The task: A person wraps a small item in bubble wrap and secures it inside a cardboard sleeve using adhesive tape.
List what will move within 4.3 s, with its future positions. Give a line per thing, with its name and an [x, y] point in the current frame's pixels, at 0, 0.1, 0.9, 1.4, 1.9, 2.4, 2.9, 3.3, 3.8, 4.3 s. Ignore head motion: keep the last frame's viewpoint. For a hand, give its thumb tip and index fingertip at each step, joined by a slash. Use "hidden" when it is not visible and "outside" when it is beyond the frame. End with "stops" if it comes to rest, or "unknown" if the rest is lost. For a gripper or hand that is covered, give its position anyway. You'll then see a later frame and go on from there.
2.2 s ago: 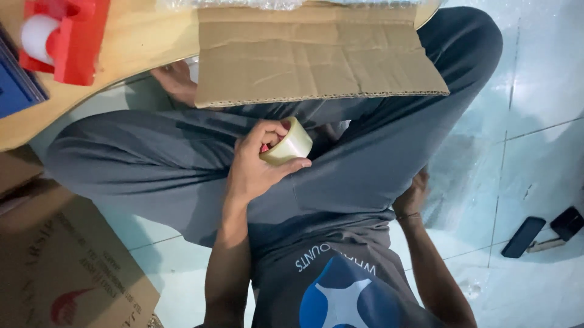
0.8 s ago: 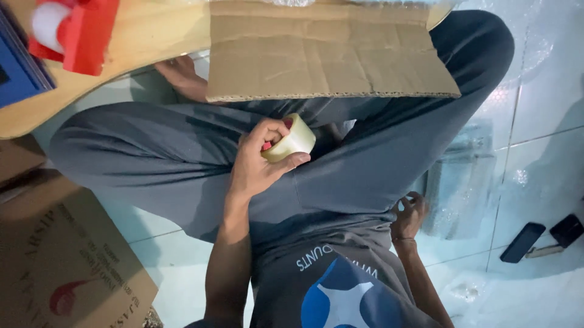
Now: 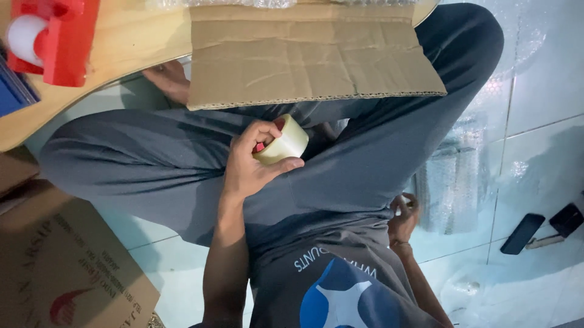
left hand: [303, 162]/[279, 137] [303, 163]/[280, 138] [302, 167]/[281, 142] [300, 167]/[279, 142] [299, 167]/[278, 142] [298, 167]/[277, 143] [299, 176]/[281, 144] [296, 170]/[282, 142] [305, 174]/[284, 139] [313, 173]/[291, 153]
right hand: [394, 201]/[392, 203] [392, 203]/[397, 199] [380, 207]/[385, 195] [400, 195]/[394, 193] [395, 216]/[393, 209] [402, 225]/[399, 209] [425, 172]/[420, 162] [291, 161]/[295, 143] [312, 146]/[308, 148] [338, 138]/[327, 142]

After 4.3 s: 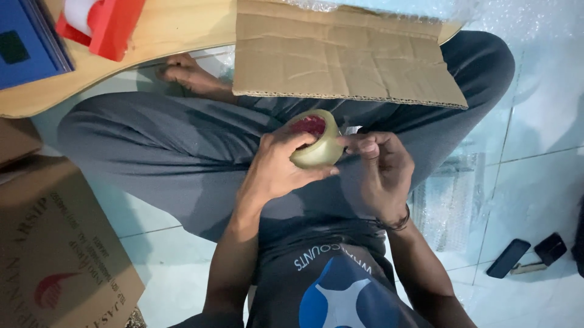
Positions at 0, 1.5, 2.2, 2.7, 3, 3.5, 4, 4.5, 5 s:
clear packing tape roll with red core: [314, 139] [336, 129] [309, 144] [305, 139] [297, 147] [314, 142] [317, 146] [304, 149] [304, 149]
left hand: [338, 171]/[318, 148] [345, 171]/[331, 144] [324, 180]/[309, 158] [325, 164]/[300, 149] [323, 170]/[296, 146] [320, 171]/[308, 150] [318, 176]/[300, 155] [364, 251]/[365, 238] [329, 241]/[338, 244]
right hand: [367, 139]/[353, 143] [437, 141]/[416, 136] [476, 159]/[462, 158] [494, 162]/[477, 156] [495, 179]/[483, 176] [507, 183]/[485, 171] [430, 186]/[459, 178] [359, 245]/[401, 239] [337, 233]/[376, 179]

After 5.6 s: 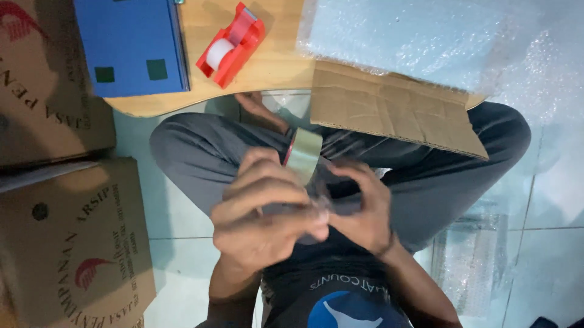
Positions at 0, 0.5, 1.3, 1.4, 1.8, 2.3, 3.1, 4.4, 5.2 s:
clear packing tape roll with red core: [302, 154] hidden hidden hidden hidden [290, 111] stops
brown cardboard sheet: [393, 95] [393, 95] [393, 95] [393, 95] [393, 95] [393, 95] [392, 96] [423, 26] [417, 28]
left hand: [334, 218]/[328, 214] [306, 128]/[305, 119] [287, 90]/[286, 76] [290, 89]/[287, 73] [290, 77]/[288, 66] [285, 62]/[270, 45] [263, 105]/[236, 88] [389, 7]/outside [391, 50]/[395, 10]
right hand: [315, 211]/[335, 171] [306, 128]/[313, 117] [304, 95]/[310, 105] [304, 95]/[309, 101] [304, 98]/[310, 101] [314, 132]/[331, 117] [389, 152]/[410, 151] [416, 55]/[425, 43] [410, 62]/[458, 26]

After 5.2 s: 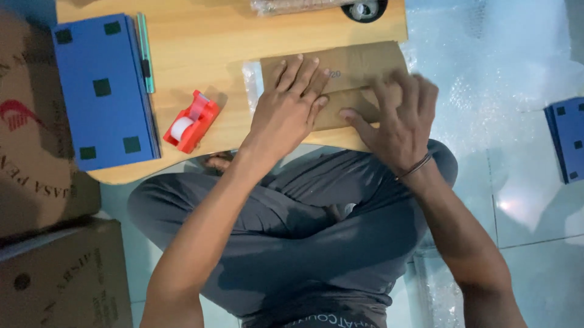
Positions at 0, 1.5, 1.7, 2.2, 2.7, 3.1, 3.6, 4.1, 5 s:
left hand: [325, 100]/[324, 71] [248, 153]/[241, 142] [248, 152]/[240, 138] [251, 156]/[239, 139] [240, 146]/[221, 153] [241, 152]/[224, 143] [243, 155]/[237, 136] [239, 164]/[239, 140] [230, 166]/[240, 146]
right hand: [343, 107]/[368, 80] [328, 107]/[343, 63] stops

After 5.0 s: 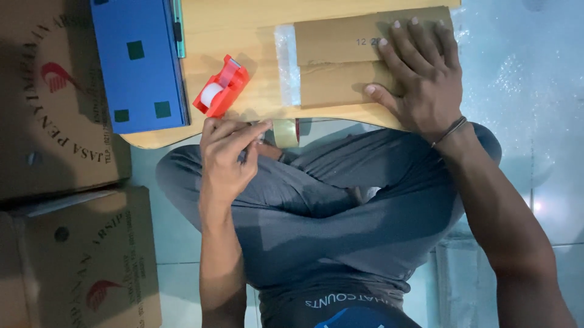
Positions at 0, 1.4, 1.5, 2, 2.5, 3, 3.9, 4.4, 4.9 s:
clear packing tape roll with red core: [286, 133] [318, 139] [321, 127] [330, 111] [374, 133] [408, 110] [391, 131] [398, 131] [409, 112]
brown cardboard sheet: [377, 58] [376, 60] [376, 60] [377, 63] [381, 68] [396, 72] [370, 85] [366, 89] [362, 90]
light blue item in bubble wrap: [372, 58] [372, 58] [372, 58] [372, 58] [378, 69] [374, 75] [366, 85] [364, 89] [360, 91]
left hand: [257, 143]/[268, 122] [249, 187]/[243, 162] [247, 156]/[242, 126] outside outside outside outside [220, 64]/[218, 50] [258, 115]/[257, 107]
right hand: [363, 87]/[381, 41] [364, 88]/[378, 41] [364, 89]/[378, 42] [363, 95]/[379, 46] [361, 111]/[384, 48] [369, 88]/[387, 48] [383, 117]/[385, 74] [386, 108]/[387, 61] [415, 108]/[406, 87]

